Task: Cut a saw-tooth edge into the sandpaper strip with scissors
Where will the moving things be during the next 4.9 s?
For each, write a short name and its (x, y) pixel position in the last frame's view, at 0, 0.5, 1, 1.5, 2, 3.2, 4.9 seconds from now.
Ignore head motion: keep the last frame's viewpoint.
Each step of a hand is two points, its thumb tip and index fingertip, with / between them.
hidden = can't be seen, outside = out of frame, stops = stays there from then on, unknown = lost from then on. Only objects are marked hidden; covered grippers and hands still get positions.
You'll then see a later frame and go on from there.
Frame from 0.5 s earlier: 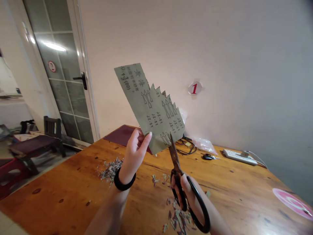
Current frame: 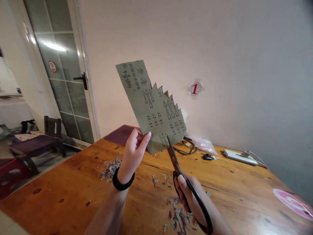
green-backed sandpaper sheet with saw-tooth edge: (154, 112) (155, 113) (156, 113) (162, 114) (160, 114) (161, 130) (171, 131)
large black-handled scissors: (178, 170) (177, 170) (174, 171) (177, 169) (178, 170) (200, 169) (214, 182)
left hand: (152, 133)/(149, 135) (151, 133)/(148, 136) (152, 136)/(150, 134) (155, 138)/(154, 138) (156, 138)/(154, 137) (175, 146)/(173, 162) (183, 152)/(176, 172)
right hand: (174, 174)/(176, 190) (172, 173)/(181, 194) (173, 179)/(169, 187) (172, 173)/(176, 190) (171, 174)/(179, 193) (192, 171)/(183, 173) (200, 191)/(183, 158)

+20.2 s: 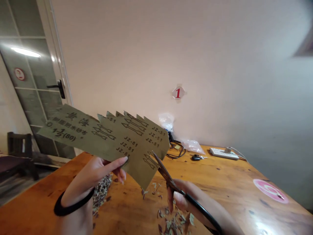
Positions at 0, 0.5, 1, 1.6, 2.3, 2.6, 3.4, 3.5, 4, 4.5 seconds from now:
green-backed sandpaper sheet with saw-tooth edge: (121, 137) (133, 142) (134, 142) (134, 143) (132, 137) (124, 133) (149, 143) (149, 143) (152, 143) (157, 143)
large black-handled scissors: (170, 182) (170, 185) (169, 182) (169, 181) hidden hidden (212, 162) (212, 162) (208, 170) (220, 162)
left hand: (129, 158)/(124, 178) (136, 164)/(132, 187) (140, 165)/(135, 185) (139, 166)/(134, 185) (138, 154)/(130, 170) (136, 148)/(132, 161) (162, 163)/(153, 180) (162, 162)/(152, 180) (159, 160)/(147, 182) (162, 157)/(151, 169)
right hand: (172, 193)/(172, 207) (169, 189)/(167, 211) (163, 186)/(170, 208) (159, 187)/(169, 204) unknown

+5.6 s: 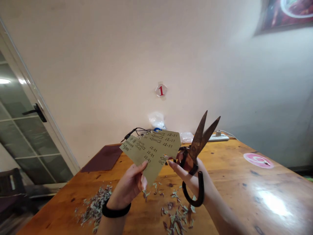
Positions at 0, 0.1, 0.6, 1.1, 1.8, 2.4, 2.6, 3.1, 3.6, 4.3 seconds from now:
green-backed sandpaper sheet with saw-tooth edge: (148, 148) (150, 149) (147, 147) (125, 141) (155, 179) (157, 186) stops
large black-handled scissors: (192, 155) (189, 156) (184, 158) (196, 180) (184, 167) (178, 159) (176, 160) (179, 155) (172, 152) (180, 150)
small sandpaper sliver: (167, 159) (168, 161) (165, 163) hidden hidden (162, 167) (160, 168) (159, 168) (161, 169) (162, 162)
left hand: (149, 162)/(148, 168) (151, 163)/(149, 170) (149, 160)/(143, 165) (138, 157)/(134, 158) (155, 167)/(151, 166) (163, 164)/(158, 174) (162, 162)/(157, 174) (157, 160)/(154, 172) (160, 162)/(162, 173) (159, 166)/(162, 164)
right hand: (168, 161)/(173, 161) (167, 162)/(170, 158) (165, 167)/(171, 166) (168, 195)/(180, 189) unknown

